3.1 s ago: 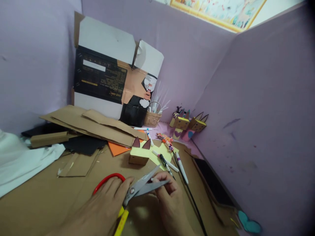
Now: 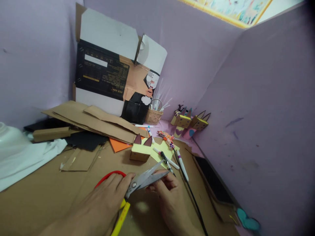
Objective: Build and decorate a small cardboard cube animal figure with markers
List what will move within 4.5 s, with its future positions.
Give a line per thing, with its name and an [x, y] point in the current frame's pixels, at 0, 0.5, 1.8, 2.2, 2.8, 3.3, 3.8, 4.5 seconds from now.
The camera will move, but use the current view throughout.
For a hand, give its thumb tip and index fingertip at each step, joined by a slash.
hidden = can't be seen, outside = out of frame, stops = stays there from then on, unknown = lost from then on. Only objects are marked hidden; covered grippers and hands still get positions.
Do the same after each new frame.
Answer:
right hand: [152, 177]/[150, 178] [151, 178]/[150, 181] [151, 179]/[150, 181] [151, 177]/[150, 181] [151, 179]/[148, 183] [149, 181]/[146, 185] [149, 181]/[146, 187] [149, 181]/[145, 188]

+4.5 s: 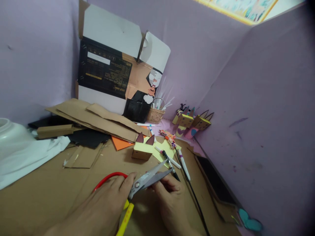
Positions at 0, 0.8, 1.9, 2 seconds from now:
scissors with red and yellow handles: [135, 186] [135, 186] [130, 181] [130, 180]
right hand: [151, 179]/[148, 186] [151, 180]/[147, 186] [147, 182]/[150, 180] [147, 182]/[149, 182]

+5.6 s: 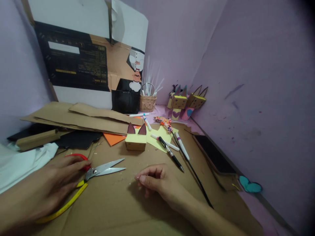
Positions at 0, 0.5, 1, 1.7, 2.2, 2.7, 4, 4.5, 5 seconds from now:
small white paper strip: hidden [135, 178] [134, 175] [135, 177] [135, 181] [135, 183] [151, 189] stops
right hand: [135, 179]/[136, 182] [135, 178]/[135, 182] [137, 178]/[128, 175] [137, 177]/[130, 176] [136, 182]/[133, 184] [137, 184]/[136, 188] [142, 169]/[146, 174] [149, 162]/[151, 168] [153, 160]/[154, 164]

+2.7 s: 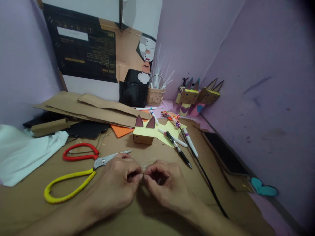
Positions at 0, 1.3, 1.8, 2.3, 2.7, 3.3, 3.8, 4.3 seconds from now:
scissors with red and yellow handles: [98, 163] hidden hidden hidden [142, 169] stops
small white paper strip: [143, 175] [160, 183] [162, 182] [161, 181] [158, 183] stops
right hand: [145, 176]/[144, 180] [151, 162]/[154, 167] [159, 156]/[160, 162] [164, 154]/[164, 158] [159, 162]/[160, 165] [158, 167]/[161, 166] [160, 171]/[161, 170] [160, 171]/[161, 172]

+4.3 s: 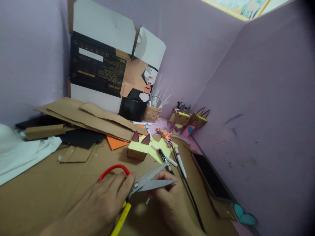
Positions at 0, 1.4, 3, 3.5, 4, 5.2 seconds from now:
scissors with red and yellow handles: [134, 186] [90, 157] [87, 158] stops
cardboard cube animal head with pink ears: [137, 150] [137, 150] [143, 188] [143, 188] [145, 187] [138, 169]
left hand: [109, 193]/[133, 177] [86, 162]/[93, 150] [144, 190]/[145, 183] [142, 189]/[144, 181] [142, 185]/[143, 178] [135, 169]/[135, 158]
right hand: [151, 190]/[151, 190] [152, 170]/[151, 175] [150, 187]/[149, 192] [151, 184]/[147, 187] [155, 177]/[152, 176] [179, 147]/[178, 150]

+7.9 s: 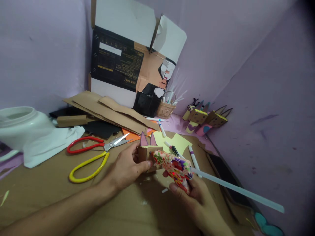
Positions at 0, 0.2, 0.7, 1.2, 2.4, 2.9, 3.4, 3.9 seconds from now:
floral hot glue gun: [175, 167] [175, 167] [175, 168] [175, 168] [176, 167] [176, 168] [193, 158] [175, 130]
left hand: [153, 162]/[150, 144] [153, 163]/[150, 145] [153, 163]/[150, 146] [157, 166]/[152, 147] [154, 164]/[152, 146] [155, 164]/[152, 145] [153, 160]/[150, 145] [150, 156]/[146, 145]
right hand: [169, 182]/[163, 169] [169, 181]/[163, 168] [168, 182]/[163, 169] [169, 184]/[163, 170] [170, 181]/[164, 171] [169, 182]/[164, 173] [185, 169]/[184, 171] [172, 131]/[175, 135]

